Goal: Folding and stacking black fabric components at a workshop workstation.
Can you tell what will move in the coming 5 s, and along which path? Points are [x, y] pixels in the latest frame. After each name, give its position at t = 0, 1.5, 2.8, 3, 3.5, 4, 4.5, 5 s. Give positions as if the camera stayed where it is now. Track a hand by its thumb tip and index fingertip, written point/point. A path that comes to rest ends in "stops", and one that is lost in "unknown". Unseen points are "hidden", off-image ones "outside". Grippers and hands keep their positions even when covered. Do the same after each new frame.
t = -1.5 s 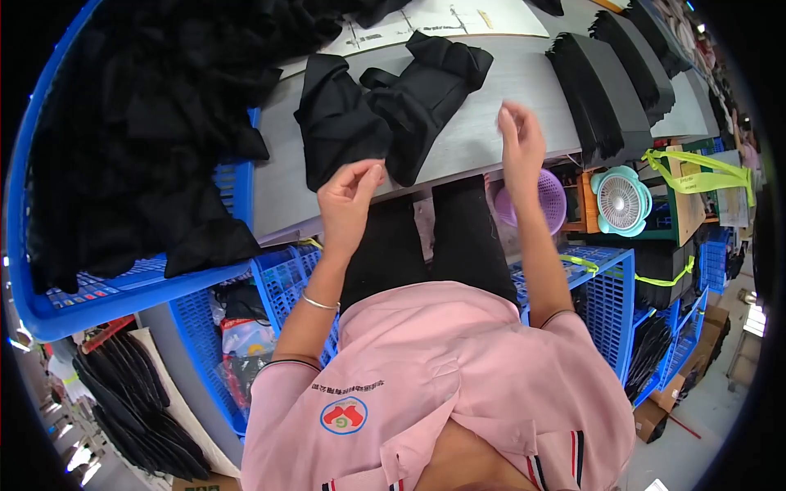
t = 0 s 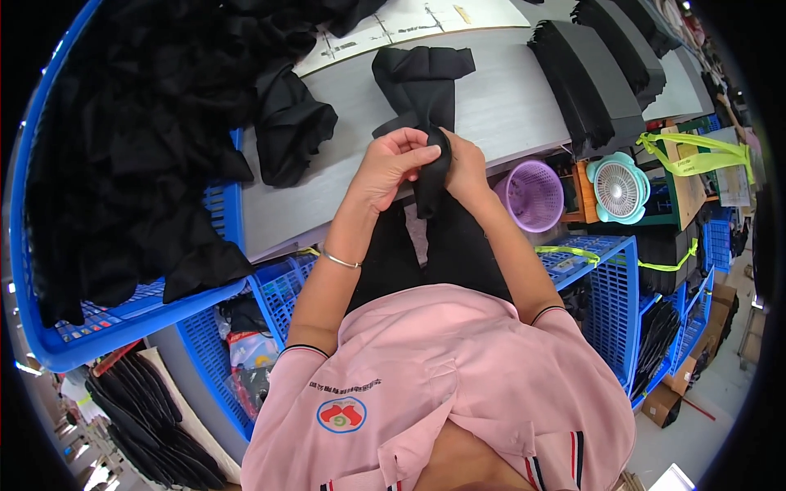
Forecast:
dark gray stiffener panel: [604, 76] [604, 76] [602, 69] [601, 72] [517, 191] [472, 219] [472, 224] [480, 197]
left hand: [431, 148]/[429, 140] [373, 155]/[359, 118] [426, 142]/[417, 114] [474, 183]/[476, 165] [498, 211]/[526, 230] [481, 213]/[491, 195] [424, 210]/[441, 196] [388, 203]/[381, 193]
right hand: [433, 155]/[436, 142] [465, 139]/[475, 114] [602, 81]/[606, 80] [598, 86]/[599, 85] [509, 247]/[514, 241] [507, 257]/[517, 245] [524, 250]/[528, 233] [535, 244]/[539, 228]

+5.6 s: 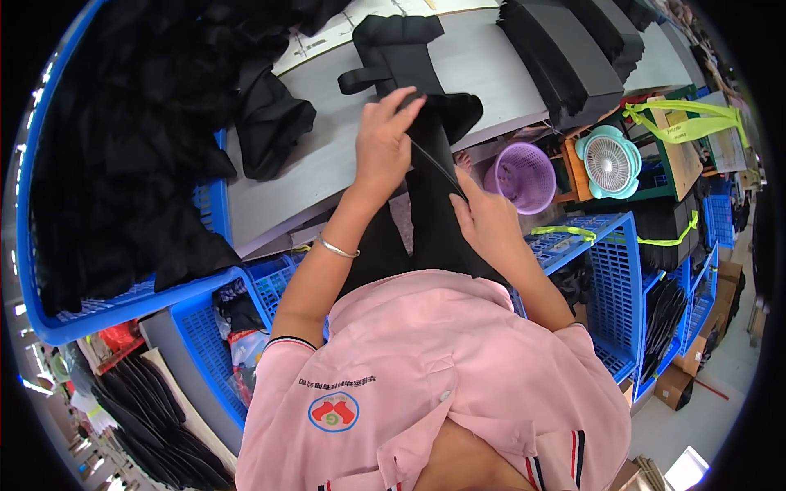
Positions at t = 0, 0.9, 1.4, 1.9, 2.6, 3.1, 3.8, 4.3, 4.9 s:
black fabric sleeve with loop: [408, 71] [422, 108] [440, 116] [438, 119] [427, 109] [407, 113] [417, 91] [408, 108] [403, 139]
left hand: [398, 133]/[423, 101] [446, 212]/[475, 187] [431, 187]/[425, 134] [428, 200]/[435, 148] [421, 192]/[396, 144] [358, 183]/[363, 163] [417, 178]/[427, 177] [377, 183]/[375, 185] [410, 132]/[395, 74]
right hand: [458, 200]/[458, 170] [432, 150]/[427, 142] [468, 121]/[447, 110] [469, 134]/[447, 121] [452, 116]/[427, 112] [411, 166]/[405, 156] [391, 156]/[399, 140] [391, 172]/[397, 165] [408, 200]/[407, 175]

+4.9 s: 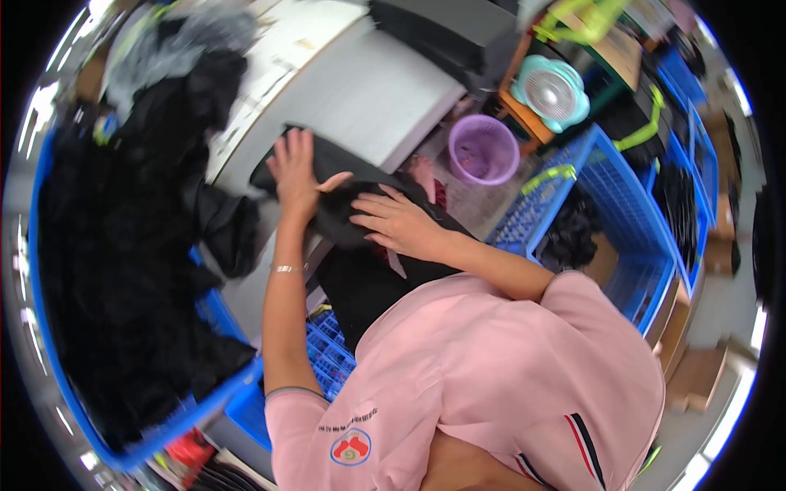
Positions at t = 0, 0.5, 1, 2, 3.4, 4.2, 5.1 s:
black fabric sleeve with loop: [338, 187] [396, 199] [604, 215] hidden hidden hidden hidden
black fabric sleeve with loop: [228, 228] [228, 228] [228, 228] [255, 199] [384, 219] [355, 192] [380, 264]
left hand: [345, 174]/[305, 131] [329, 164]/[301, 150] [279, 212]/[274, 203] [261, 226]/[258, 224] [311, 194]/[309, 194] [306, 187]/[316, 185] [348, 246]/[364, 234]
right hand: [369, 237]/[356, 218] [438, 214]/[434, 204] [601, 239]/[598, 236] [295, 229]/[283, 223] [329, 195]/[317, 173] [326, 186]/[319, 169] [331, 204]/[344, 220]

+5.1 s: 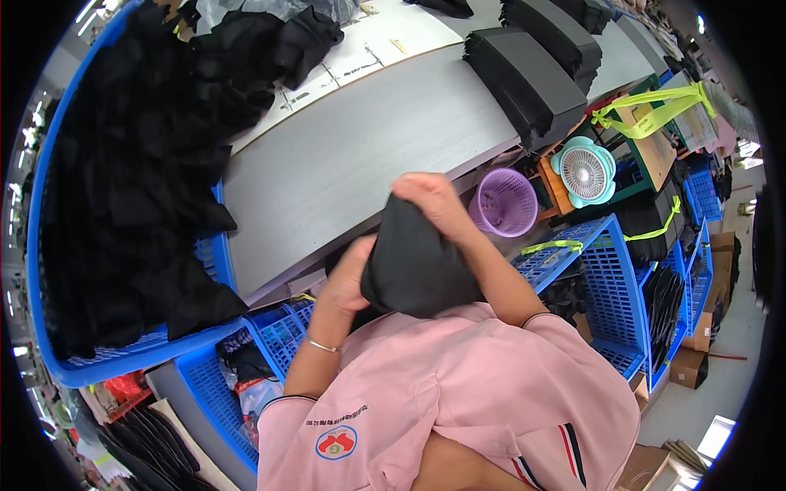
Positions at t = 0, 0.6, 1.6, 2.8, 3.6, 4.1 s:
black fabric sleeve with loop: [415, 260] [343, 257] [333, 249] [340, 147] [368, 139] [361, 138]
left hand: [388, 235]/[405, 230] [353, 247]/[367, 241] [342, 226]/[338, 208] [335, 207]/[313, 196] [335, 150]/[340, 140] [349, 158]/[358, 145]
right hand: [391, 190]/[395, 210] [402, 217]/[392, 219] [380, 203]/[372, 170] [433, 138]/[434, 122] [384, 165]/[379, 148] [399, 158]/[389, 141]

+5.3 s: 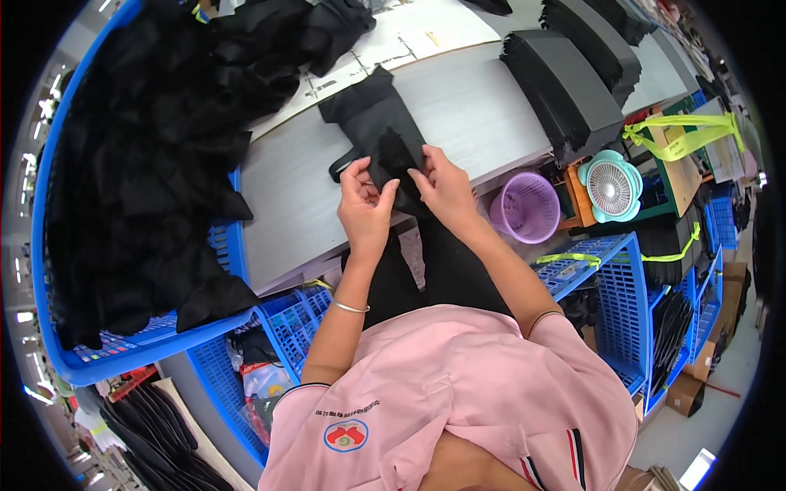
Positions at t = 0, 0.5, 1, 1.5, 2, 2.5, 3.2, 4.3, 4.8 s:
black fabric sleeve with loop: [381, 135] [390, 140] [390, 140] [390, 140] [390, 140] [389, 132] [448, 157] [429, 175] [420, 171]
dark gray stiffener panel: [580, 80] [580, 80] [580, 81] [488, 222] [454, 243] [442, 224] hidden hidden hidden
left hand: [393, 180]/[371, 164] [365, 177]/[341, 150] [444, 217]/[447, 199] [470, 227]/[504, 232] [466, 244]/[473, 223] [384, 193]/[381, 176] [453, 251]/[464, 214] [441, 246]/[446, 202] [434, 243]/[417, 196]
right hand: [416, 173]/[422, 154] [524, 103]/[547, 86] [558, 105]/[566, 101] [488, 272]/[490, 264] [485, 272]/[492, 251] [470, 250]/[469, 228] [457, 182]/[448, 166] [468, 184]/[444, 178] [450, 166]/[426, 168]

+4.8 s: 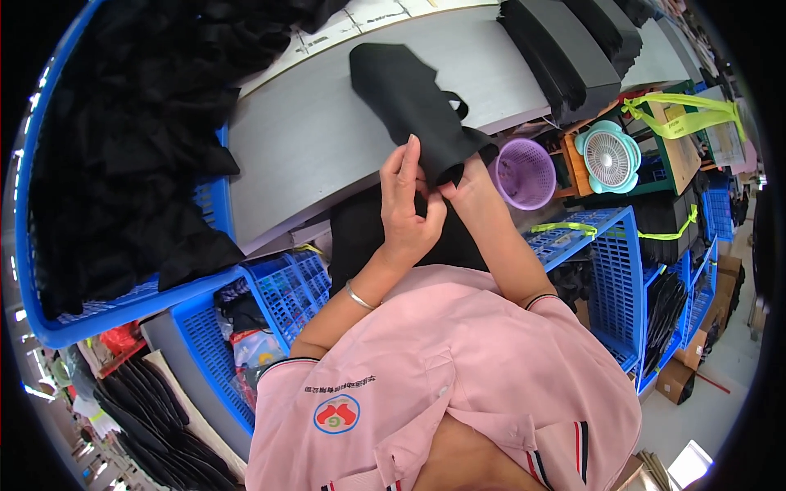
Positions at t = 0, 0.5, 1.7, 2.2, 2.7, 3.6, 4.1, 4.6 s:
black fabric sleeve with loop: [415, 113] [393, 108] [384, 92] [375, 92] [369, 99] [379, 143] [545, 222] [579, 295]
left hand: [428, 191]/[412, 138] [362, 178]/[372, 165] [369, 149]/[351, 140] [354, 157]/[362, 141] [431, 159]/[436, 159] [365, 93]/[348, 70] [375, 122]/[360, 102] [365, 133]/[358, 119]
right hand: [446, 115]/[421, 118] [389, 145]/[384, 130] [375, 149]/[378, 131] [369, 155]/[369, 139] [367, 164]/[367, 148] [439, 215]/[463, 186] [541, 268]/[544, 264] [530, 298]/[536, 296]

